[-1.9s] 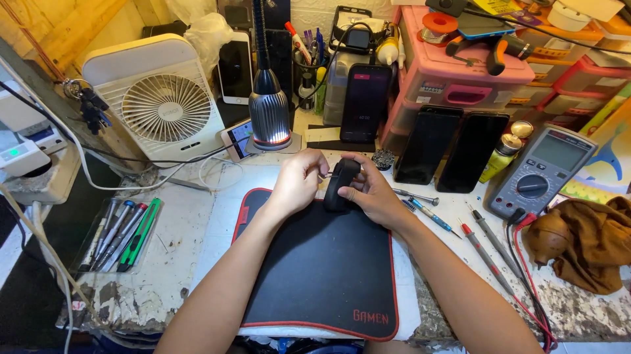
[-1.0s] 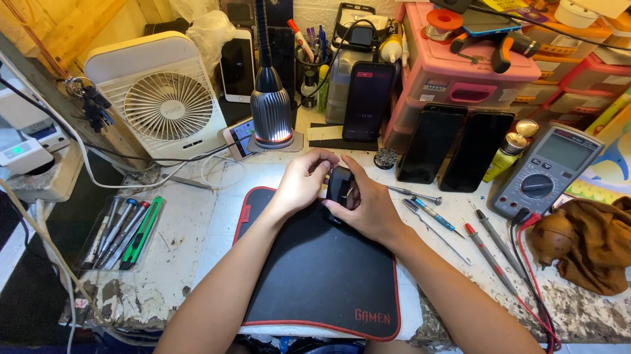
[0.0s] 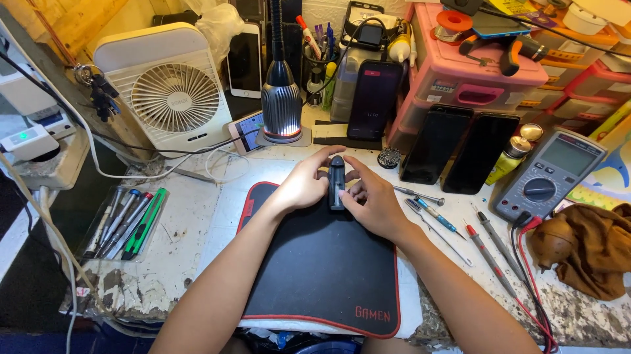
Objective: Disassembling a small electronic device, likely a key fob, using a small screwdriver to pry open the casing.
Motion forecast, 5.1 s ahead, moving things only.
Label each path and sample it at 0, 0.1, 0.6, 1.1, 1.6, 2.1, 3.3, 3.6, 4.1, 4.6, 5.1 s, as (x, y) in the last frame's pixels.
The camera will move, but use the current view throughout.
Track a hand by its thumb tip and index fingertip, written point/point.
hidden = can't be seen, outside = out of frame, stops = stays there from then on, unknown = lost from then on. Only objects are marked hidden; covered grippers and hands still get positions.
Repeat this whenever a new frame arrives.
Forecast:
black plug-in battery charger: (337, 183) (341, 186) (341, 188) (334, 180) (332, 175) (335, 163) (349, 205) (355, 207) (351, 211) (355, 192) (356, 185)
left hand: (321, 177)/(344, 147) (325, 180)/(346, 147) (325, 181)/(350, 153) (326, 180)/(345, 146) (324, 176)/(339, 142) (331, 159)/(336, 135) (338, 193)/(345, 187) (348, 203)/(351, 202) (350, 210)/(347, 205) (352, 207)/(360, 187) (355, 198)/(358, 185)
right hand: (345, 194)/(347, 158) (346, 191)/(350, 153) (346, 190)/(349, 157) (339, 209)/(336, 179) (338, 202)/(327, 193) (338, 191)/(345, 164) (355, 164)/(363, 191) (355, 166)/(359, 193) (350, 171)/(351, 194) (365, 166)/(367, 185) (369, 158)/(364, 176)

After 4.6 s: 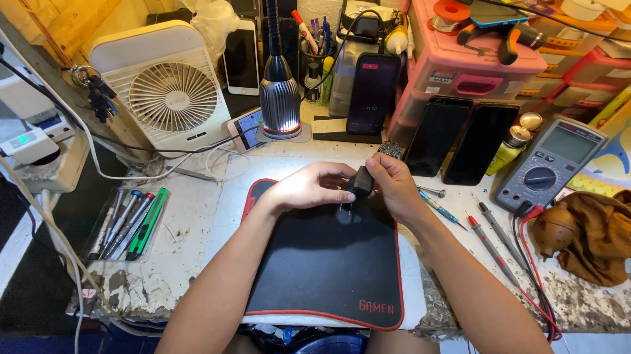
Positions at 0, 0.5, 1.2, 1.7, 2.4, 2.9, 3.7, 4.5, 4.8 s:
black plug-in battery charger: (357, 186) (357, 179) (360, 184) (348, 168) (346, 172) (364, 180) (344, 190) (328, 173) (285, 181)
left hand: (354, 201)/(362, 181) (357, 192)/(360, 179) (359, 195)/(358, 192) (336, 174)/(337, 134) (324, 169)/(323, 168) (353, 185)/(349, 168) (347, 201)/(339, 189) (328, 171)/(323, 156) (284, 164)/(284, 155)
right hand: (367, 159)/(369, 178) (370, 152)/(365, 170) (367, 157)/(362, 174) (374, 157)/(366, 167) (351, 176)/(351, 155) (367, 159)/(358, 173) (355, 172)/(352, 184) (333, 176)/(330, 164) (288, 191)/(286, 169)

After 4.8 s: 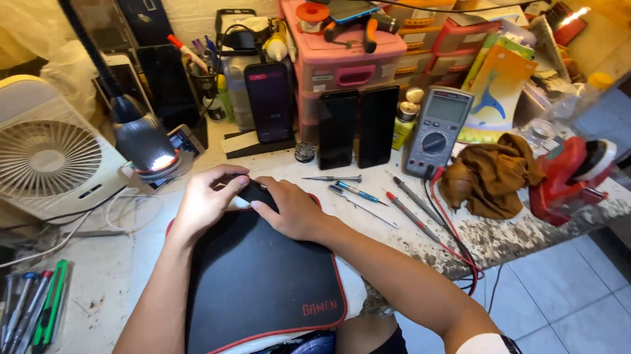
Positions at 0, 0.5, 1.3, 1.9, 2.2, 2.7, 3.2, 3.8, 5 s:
black plug-in battery charger: (254, 195) (260, 197) (315, 197) (297, 174) (285, 168) (291, 192) stops
small blue precision screwdriver: (363, 194) (363, 194) (390, 203) (337, 176) (323, 192) (323, 185) (320, 189) stops
left hand: (252, 178)/(252, 169) (246, 183)/(247, 180) (313, 185)/(311, 182) (304, 185)/(292, 169) (294, 171)/(280, 166) (291, 153)/(309, 174) (299, 161)/(308, 171) (307, 165)/(308, 168) (311, 168)/(308, 169)
right hand: (257, 203)/(255, 183) (279, 182)/(287, 179) (403, 207)/(395, 204) (349, 177)/(356, 173) (338, 192)/(331, 181) (331, 185)/(331, 191) (328, 187)/(328, 192) (329, 184)/(328, 190) (324, 192)/(326, 186)

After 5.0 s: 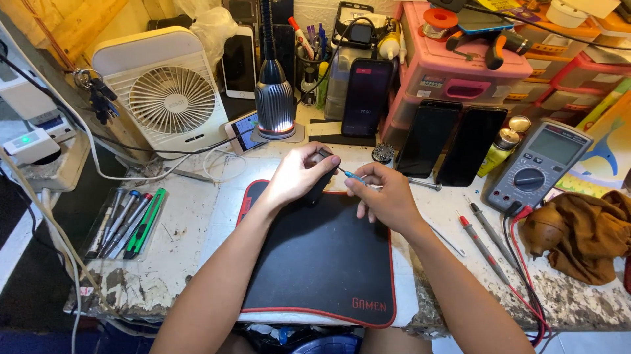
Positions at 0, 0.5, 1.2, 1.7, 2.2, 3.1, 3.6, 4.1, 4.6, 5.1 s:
right hand: (350, 182)/(352, 177) (361, 166)/(349, 190) (361, 165)/(349, 191) (348, 192)/(355, 164) (352, 188)/(355, 176) (360, 173)/(353, 196) (354, 182)/(358, 185) (356, 176)/(348, 200) (354, 176)/(347, 192) (348, 189)/(358, 168)

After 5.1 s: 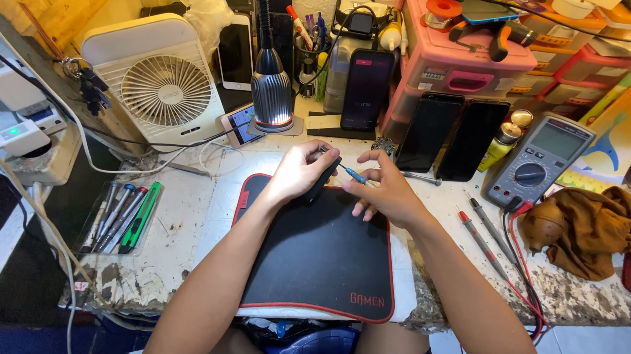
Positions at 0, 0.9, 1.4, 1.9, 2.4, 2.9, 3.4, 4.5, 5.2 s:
black plug-in battery charger: (319, 178) (318, 177) (317, 174) (321, 166) (324, 162) (315, 156) (310, 152) (309, 168) (316, 167)
small blue precision screwdriver: (359, 178) (357, 178) (358, 177) (373, 179) (373, 181) (365, 167) (361, 162) (345, 174) (347, 169)
left hand: (338, 147)/(337, 154) (336, 148)/(337, 158) (332, 149)/(331, 156) (328, 172)/(325, 154) (331, 167)/(327, 148) (321, 149)/(314, 152) (308, 143)/(308, 158) (310, 144)/(307, 167) (324, 142)/(322, 155)
right hand: (347, 184)/(358, 163) (356, 169)/(347, 190) (356, 181)/(355, 176) (369, 183)/(366, 175) (369, 185)/(366, 178) (356, 182)/(356, 178) (353, 168)/(354, 170) (346, 178)/(345, 173) (353, 171)/(347, 177)

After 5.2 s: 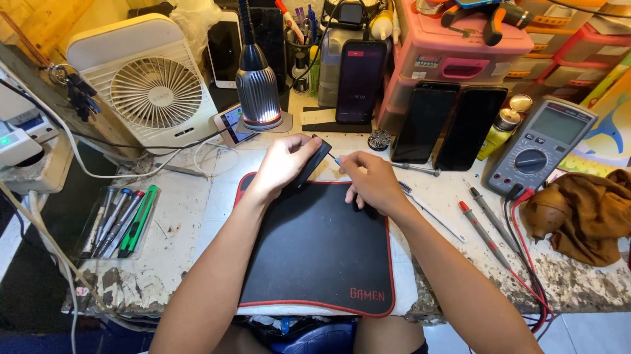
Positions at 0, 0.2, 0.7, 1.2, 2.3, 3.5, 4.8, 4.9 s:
black plug-in battery charger: (311, 163) (310, 161) (310, 162) (310, 158) (311, 158) (301, 150) (309, 149) (309, 148)
small blue precision screwdriver: (341, 163) (344, 167) (340, 167) (341, 170) (335, 157) (332, 178) stops
left hand: (317, 137)/(316, 151) (316, 137)/(315, 150) (317, 140)/(315, 152) (317, 148)/(311, 148) (310, 165)/(307, 150) (299, 126)/(310, 143) (317, 135)/(321, 145) (317, 134)/(320, 145)
right hand: (348, 165)/(342, 172) (339, 175)/(348, 154) (337, 175)/(341, 162) (344, 177)/(339, 168) (346, 163)/(331, 150) (325, 177)/(323, 173) (334, 173)/(334, 184) (335, 171)/(332, 186)

